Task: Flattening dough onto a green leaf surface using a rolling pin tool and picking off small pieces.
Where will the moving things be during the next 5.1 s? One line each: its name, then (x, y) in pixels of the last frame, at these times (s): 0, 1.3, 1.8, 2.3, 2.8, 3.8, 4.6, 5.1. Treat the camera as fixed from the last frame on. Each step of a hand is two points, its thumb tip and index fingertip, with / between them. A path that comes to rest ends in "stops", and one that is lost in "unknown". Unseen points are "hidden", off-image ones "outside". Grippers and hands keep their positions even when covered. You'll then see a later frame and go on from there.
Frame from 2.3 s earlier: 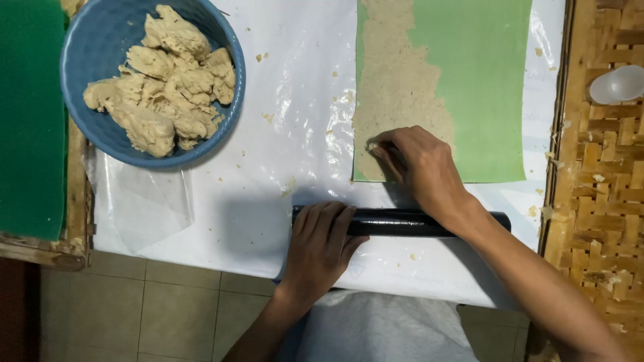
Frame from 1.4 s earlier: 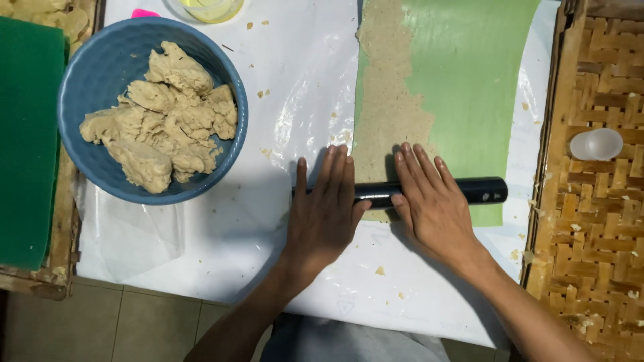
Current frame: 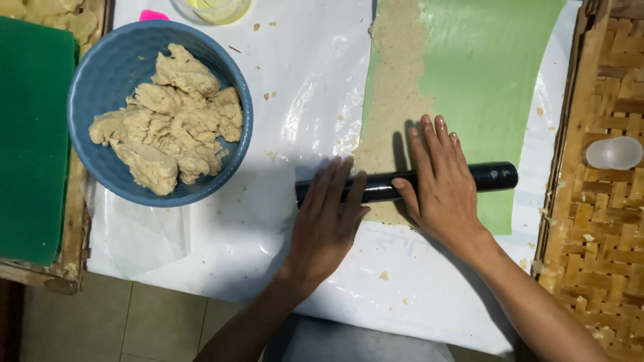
black rolling pin: (406, 185) (386, 92) (382, 86) (383, 87) (393, 84) (391, 120) (294, 153) (292, 159)
left hand: (369, 209)/(362, 173) (344, 119)/(327, 86) (341, 115)/(323, 86) (341, 115)/(323, 85) (342, 120)/(328, 90) (334, 184)/(313, 155) (293, 231)/(289, 218) (293, 223)/(285, 217)
right hand: (392, 177)/(414, 129) (352, 175)/(358, 138) (325, 194)/(327, 153) (329, 209)/(331, 176) (457, 186)/(455, 184) (442, 199)/(437, 194) (274, 189)/(271, 170) (185, 119)/(165, 93)

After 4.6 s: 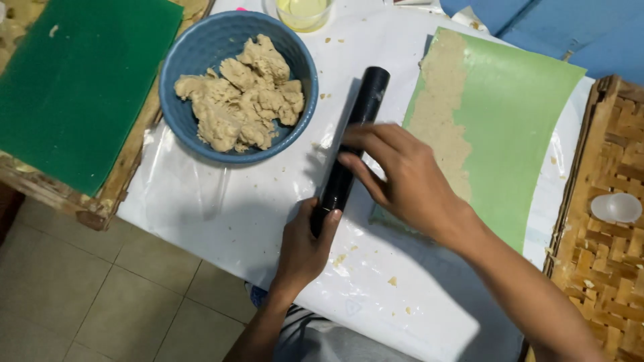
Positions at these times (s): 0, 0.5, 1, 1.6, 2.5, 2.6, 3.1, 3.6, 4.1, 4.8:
black rolling pin: (350, 151) (347, 155) (354, 156) (359, 161) (404, 153) (397, 146) (372, 146) (382, 148) (404, 153) (470, 199)
small dough lump: hidden (252, 94) (485, 109) (530, 146) (544, 152) stops
left hand: (335, 216)/(328, 209) (336, 210)/(324, 209) (340, 210)/(329, 209) (345, 206)/(342, 201) (380, 208)/(373, 205) (375, 202)/(369, 198) (358, 201)/(353, 197) (364, 201)/(360, 197) (381, 212)/(377, 204) (410, 197)/(442, 171)
right hand: (345, 160)/(346, 145) (270, 103)/(261, 80) (476, 104)/(474, 101) (529, 150)/(533, 139) (467, 224)/(466, 221) (465, 226)/(465, 225) (395, 140)/(394, 136) (470, 211)/(466, 210) (460, 234)/(459, 216) (459, 248)/(460, 239)

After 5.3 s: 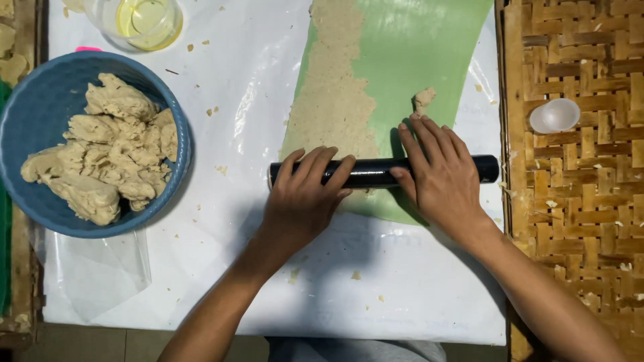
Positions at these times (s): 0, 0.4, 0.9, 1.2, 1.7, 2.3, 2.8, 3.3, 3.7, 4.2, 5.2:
black rolling pin: (384, 173) (384, 173) (386, 192) (385, 195) (383, 187) (386, 181) (384, 180) (386, 190) (383, 196) (385, 226) (379, 264)
left hand: (352, 188)/(353, 155) (351, 184)/(351, 151) (349, 204)/(354, 178) (349, 203)/(356, 177) (357, 202)/(344, 163) (364, 190)/(346, 144) (347, 157)/(333, 117) (348, 173)/(335, 135) (351, 184)/(335, 147) (347, 249)/(347, 213) (338, 273)/(325, 252)
right hand: (388, 166)/(398, 123) (384, 181)/(403, 135) (388, 202)/(395, 171) (384, 205)/(392, 170) (391, 200)/(396, 157) (400, 180)/(402, 142) (395, 151)/(404, 110) (400, 171)/(411, 131) (397, 187)/(403, 148) (409, 252)/(405, 221) (386, 217)/(375, 200)

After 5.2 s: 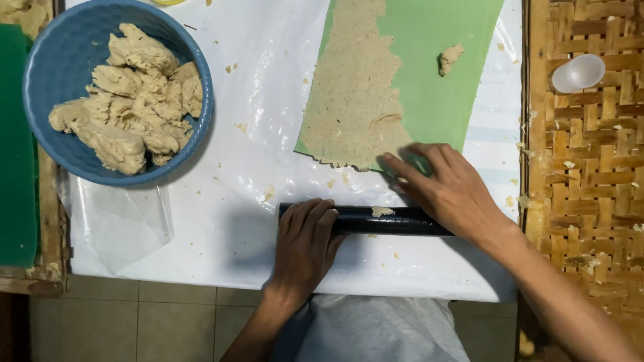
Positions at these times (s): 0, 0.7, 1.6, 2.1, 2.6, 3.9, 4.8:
black rolling pin: (390, 220) (383, 225) (380, 221) (382, 219) (383, 219) (392, 168) (390, 182)
left hand: (350, 230)/(338, 208) (348, 232)/(336, 213) (348, 229)/(335, 210) (347, 229)/(335, 209) (349, 228)/(335, 208) (364, 177)/(359, 139) (347, 196)/(345, 162)
right hand: (399, 175)/(389, 157) (358, 196)/(344, 176) (334, 184)/(323, 161) (326, 179)/(316, 163) (364, 179)/(371, 176) (428, 152)/(428, 147) (402, 210)/(409, 177)

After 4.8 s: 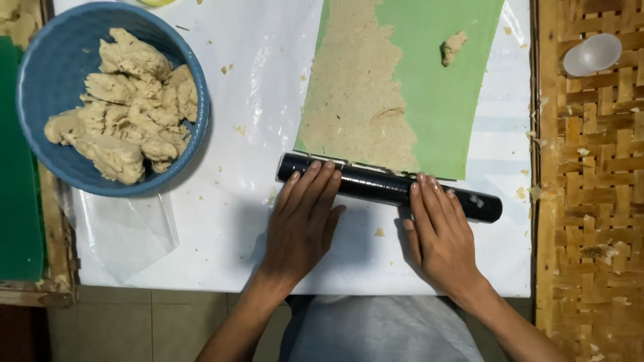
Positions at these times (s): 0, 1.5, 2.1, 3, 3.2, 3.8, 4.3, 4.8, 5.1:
black rolling pin: (389, 188) (397, 223) (393, 162) (365, 210) (369, 208) (399, 163) (394, 140) (388, 123) (386, 125)
light green leaf sheet: (397, 52) (397, 52) (397, 52) (395, 66) (376, 78) (362, 79) stops
flattened dough layer: (352, 68) (352, 68) (352, 68) (351, 92) (343, 110) (366, 133) stops
left hand: (346, 204)/(341, 169) (377, 230)/(378, 200) (391, 178)/(376, 135) (348, 225)/(346, 192) (350, 222)/(350, 189) (390, 178)/(382, 143) (382, 128)/(363, 83) (368, 93)/(347, 37) (367, 103)/(349, 49)
right hand: (404, 216)/(409, 181) (439, 156)/(429, 151) (438, 147)/(444, 113) (469, 155)/(482, 108) (486, 138)/(485, 95) (423, 162)/(425, 124) (414, 110)/(424, 57) (409, 64)/(435, 5) (411, 76)/(432, 20)

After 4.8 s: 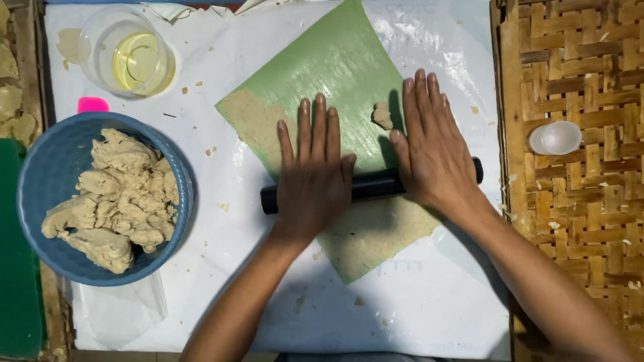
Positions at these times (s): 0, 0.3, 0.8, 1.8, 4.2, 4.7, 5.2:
black rolling pin: (372, 186) (371, 188) (368, 186) (358, 176) outside (303, 193) (305, 190)
light green leaf sheet: (349, 141) (349, 141) (349, 141) (349, 141) (349, 141) (349, 141) (315, 134)
flattened dough layer: (344, 209) (344, 209) (344, 209) (344, 209) (344, 209) (344, 209) (288, 171)
tiny dough piece: hidden hidden hidden hidden (470, 170) (406, 179) (397, 180)
left hand: (353, 158)/(331, 110) (353, 167)/(333, 120) (353, 165)/(328, 117) (372, 181)/(337, 143) outside (310, 211)/(289, 181) (304, 215)/(285, 187)
right hand: (390, 133)/(411, 81) (391, 146)/(408, 95) (387, 145)/(406, 94) (406, 85)/(405, 64) (423, 157)/(418, 142) (411, 188)/(405, 173) (433, 198)/(428, 197)

